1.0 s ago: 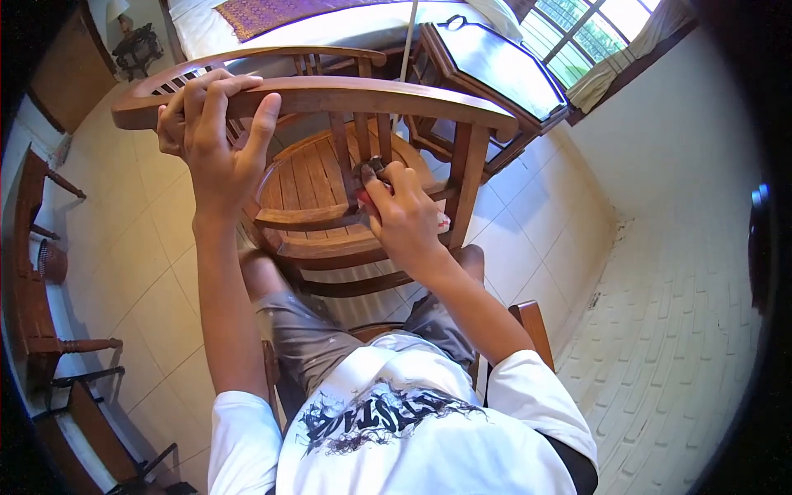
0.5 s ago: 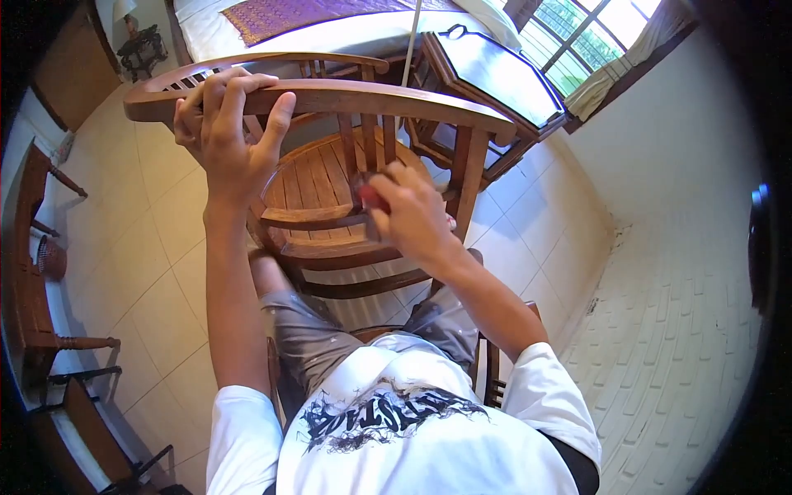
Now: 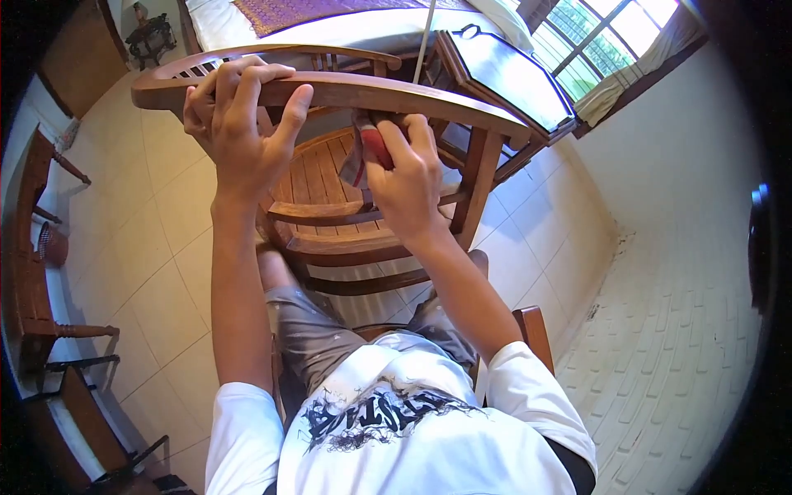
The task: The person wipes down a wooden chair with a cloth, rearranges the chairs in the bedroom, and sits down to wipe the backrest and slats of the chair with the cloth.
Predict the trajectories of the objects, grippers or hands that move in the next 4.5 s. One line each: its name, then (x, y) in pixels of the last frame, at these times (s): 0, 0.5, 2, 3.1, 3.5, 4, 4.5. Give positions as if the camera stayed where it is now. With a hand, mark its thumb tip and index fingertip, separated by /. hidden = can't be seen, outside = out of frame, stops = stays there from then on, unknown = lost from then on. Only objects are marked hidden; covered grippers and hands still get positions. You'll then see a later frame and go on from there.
red and grey cloth: (370, 148) (371, 168) (367, 157) (378, 144) (369, 148) (371, 169) (372, 149)
right hand: (372, 155)/(374, 134) (368, 166)/(372, 149) (367, 146)/(383, 131) (369, 142)/(386, 123) (370, 141)/(382, 120) (369, 165)/(375, 146) (367, 142)/(379, 123)

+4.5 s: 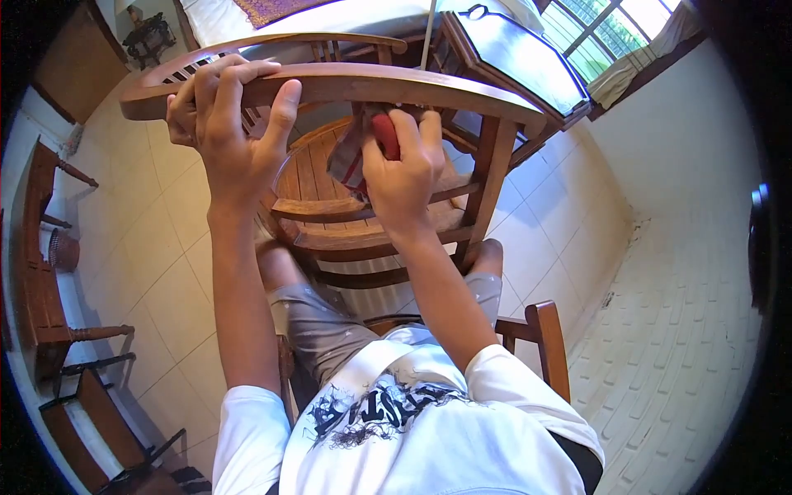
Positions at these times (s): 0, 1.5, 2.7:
red and grey cloth: (375, 145) (389, 202) (404, 159)
right hand: (369, 137)/(380, 116) (387, 197)/(380, 184) (397, 171)/(398, 138)

